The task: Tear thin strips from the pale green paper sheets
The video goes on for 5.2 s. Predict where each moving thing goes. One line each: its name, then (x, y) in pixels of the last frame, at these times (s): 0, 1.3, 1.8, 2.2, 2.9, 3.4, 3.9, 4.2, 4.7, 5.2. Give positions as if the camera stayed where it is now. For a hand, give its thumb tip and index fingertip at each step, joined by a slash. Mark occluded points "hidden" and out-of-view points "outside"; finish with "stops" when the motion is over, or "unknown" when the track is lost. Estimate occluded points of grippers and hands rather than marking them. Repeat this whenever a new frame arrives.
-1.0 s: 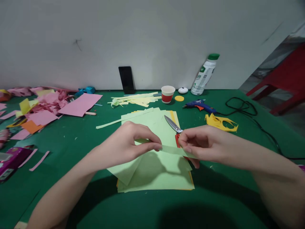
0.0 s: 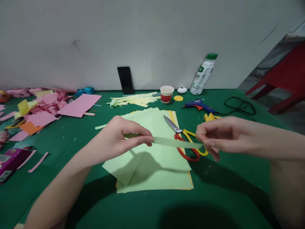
long pale green paper strip: (161, 141) (175, 146) (162, 138) (159, 135) (163, 135) (165, 120) (178, 99) (153, 115) (152, 124) (151, 123)
left hand: (151, 138)/(151, 145) (165, 150)/(166, 161) (150, 138)/(149, 148) (151, 136)/(152, 143) (155, 135)/(159, 138) (141, 123)/(143, 126) (134, 118)/(134, 121) (154, 135)/(156, 138) (168, 141)/(173, 149) (167, 144)/(164, 144)
right hand: (199, 143)/(211, 150) (172, 149)/(171, 154) (191, 140)/(197, 144) (185, 132)/(183, 126) (175, 138)/(178, 150) (198, 117)/(195, 121) (212, 104)/(210, 110) (168, 122)/(168, 128) (164, 132)/(163, 135) (191, 149)/(185, 132)

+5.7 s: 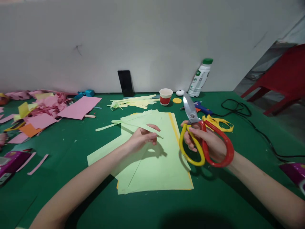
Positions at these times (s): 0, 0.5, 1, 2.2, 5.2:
long pale green paper strip: (138, 125) (118, 117) (128, 117) (140, 125) (135, 123)
scissors with red and yellow handles: (193, 118) (172, 144) hidden (170, 156) (172, 162)
left hand: (158, 134)/(158, 132) (140, 111)/(141, 112) (143, 126)/(147, 123) (154, 140)/(155, 137) (150, 132)/(148, 129)
right hand: (189, 129)/(182, 127) (189, 177)/(159, 159) unknown

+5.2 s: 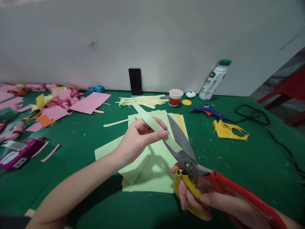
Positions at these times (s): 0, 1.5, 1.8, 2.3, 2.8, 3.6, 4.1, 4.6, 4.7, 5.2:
long pale green paper strip: (152, 122) (131, 102) (127, 109) (143, 125) (159, 134) (164, 158) (175, 159) (205, 155) (209, 159) (208, 170)
scissors with red and yellow handles: (189, 167) (189, 163) (191, 140) (208, 138) stops
left hand: (168, 133)/(165, 130) (142, 105)/(139, 107) (147, 106)/(145, 107) (169, 128)/(168, 125) (188, 151)/(186, 137) (200, 140)/(192, 137) (197, 133)/(199, 136) (217, 189)/(209, 194) (223, 211)/(211, 213) (210, 191)/(182, 190)
right hand: (193, 198)/(207, 215) (186, 177)/(180, 178) (185, 146)/(191, 145) (186, 142)/(184, 139) (189, 137)/(186, 135) (193, 133)/(193, 135) (194, 129)/(202, 137) (201, 117)/(209, 121) (203, 115)/(211, 119) (204, 114)/(211, 118)

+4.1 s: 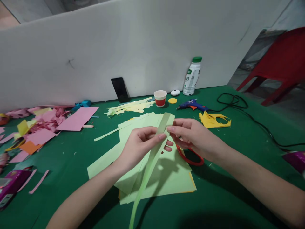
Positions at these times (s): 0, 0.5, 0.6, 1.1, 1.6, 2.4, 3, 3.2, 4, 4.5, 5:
long pale green paper strip: (150, 164) (180, 153) (184, 156) (186, 167) (179, 165) (176, 163) (169, 164) (167, 164) (171, 160) (171, 155) (169, 154)
left hand: (167, 134)/(170, 137) (190, 184)/(188, 191) (196, 205)/(191, 208) (185, 188)/(163, 193) (168, 131)/(165, 146) (159, 134)/(159, 151) (163, 140)/(158, 160) (161, 139)/(157, 159) (164, 141)/(159, 157) (164, 140)/(159, 157) (161, 136)/(159, 153)
right hand: (165, 131)/(174, 137) (175, 117)/(181, 120) (177, 115)/(184, 117) (179, 113)/(186, 115) (166, 129)/(173, 134) (163, 134)/(171, 142) (163, 137)/(175, 147) (162, 136)/(175, 147) (163, 134)/(176, 145) (164, 135)/(175, 147) (164, 134)/(171, 147)

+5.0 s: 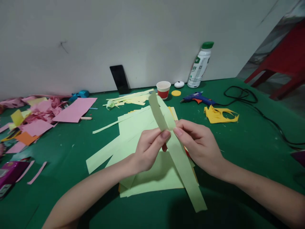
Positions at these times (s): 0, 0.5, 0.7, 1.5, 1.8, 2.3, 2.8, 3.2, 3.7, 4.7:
long pale green paper strip: (178, 151) (178, 153) (178, 149) (175, 139) (172, 138) (173, 136) (172, 134) (169, 128) (169, 128) (172, 135)
left hand: (169, 131)/(165, 150) (170, 131)/(161, 150) (172, 133)/(165, 152) (170, 131)/(164, 148) (168, 129)/(163, 144) (170, 130)/(164, 146) (170, 132)/(164, 148) (169, 131)/(161, 148) (168, 128)/(161, 145) (169, 131)/(161, 149)
right hand: (173, 128)/(180, 144) (174, 128)/(185, 144) (174, 127)/(185, 144) (174, 127)/(190, 143) (171, 127)/(184, 141) stops

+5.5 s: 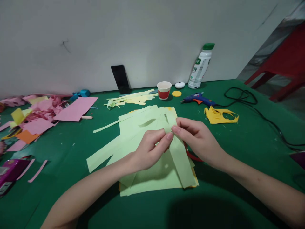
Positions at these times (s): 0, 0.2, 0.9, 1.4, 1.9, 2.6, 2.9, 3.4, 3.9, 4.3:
long pale green paper strip: (174, 139) (173, 139) (177, 143) (177, 140) (176, 139) (177, 141) (178, 143) (176, 138) (173, 132) (173, 135)
left hand: (172, 133)/(163, 151) (170, 130)/(164, 148) (172, 132)/(165, 152) (173, 134)/(167, 152) (173, 133)/(165, 149) (173, 133)/(165, 155) (176, 136)/(168, 156) (174, 132)/(167, 150) (167, 127)/(165, 144) (172, 131)/(167, 147)

